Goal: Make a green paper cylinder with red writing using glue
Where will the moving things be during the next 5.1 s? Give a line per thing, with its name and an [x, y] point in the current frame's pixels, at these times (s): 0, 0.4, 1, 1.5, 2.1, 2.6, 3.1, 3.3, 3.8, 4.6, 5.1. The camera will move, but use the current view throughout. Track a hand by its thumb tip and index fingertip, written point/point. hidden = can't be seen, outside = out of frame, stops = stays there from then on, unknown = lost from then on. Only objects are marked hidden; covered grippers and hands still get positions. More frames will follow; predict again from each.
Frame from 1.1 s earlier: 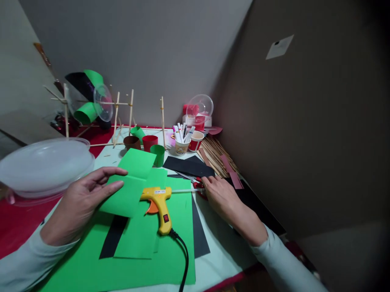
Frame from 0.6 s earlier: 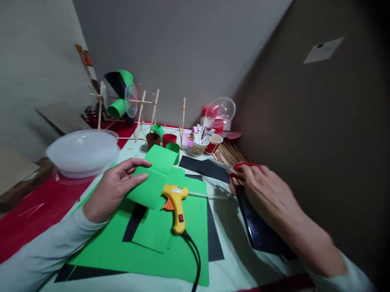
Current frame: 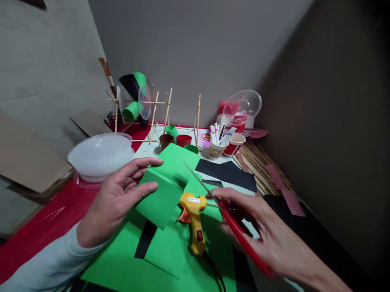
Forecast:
red-handled scissors: [224, 211] [227, 225] [227, 228] [224, 232] [223, 231] [223, 232] [221, 230] [220, 231] [219, 233] [216, 238] [253, 191]
green paper piece: [166, 188] [169, 183] [178, 190] [187, 198] [185, 199] [185, 200] [186, 203] [187, 205] [181, 214] [175, 238] [136, 182]
left hand: [161, 180]/[162, 164] [161, 179]/[160, 162] [169, 185]/[166, 169] [173, 194]/[174, 175] [173, 195]/[172, 176] [172, 197]/[173, 178] [174, 197]/[179, 179] [176, 200]/[181, 181] [178, 204]/[183, 181] [178, 205]/[185, 198] [139, 158]/[142, 158]
right hand: [223, 219]/[210, 196] [228, 241]/[222, 208] [221, 242]/[216, 218] [221, 245]/[211, 226] [223, 245]/[217, 242] [219, 236]/[214, 239] [212, 245]/[206, 228] [208, 243]/[202, 227] [206, 248]/[203, 227] [204, 247]/[204, 239] [240, 194]/[240, 186]

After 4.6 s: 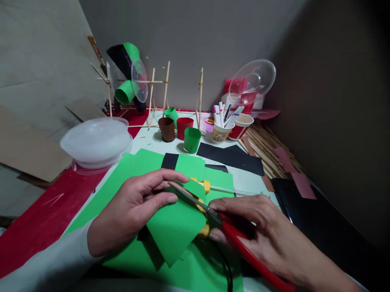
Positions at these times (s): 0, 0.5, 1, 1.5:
red-handled scissors: [222, 223] [265, 174] [262, 166] [230, 159]
green paper piece: [175, 225] [133, 167] [149, 155] [149, 155]
small green paper square: [190, 172] [190, 172] [190, 172] [179, 219]
left hand: [179, 190]/[187, 182] [134, 141]/[138, 142] [169, 183]/[180, 175] [180, 196]/[194, 189]
right hand: [208, 232]/[208, 224] [249, 177]/[249, 169] [266, 169]/[260, 160] [231, 168]/[233, 161]

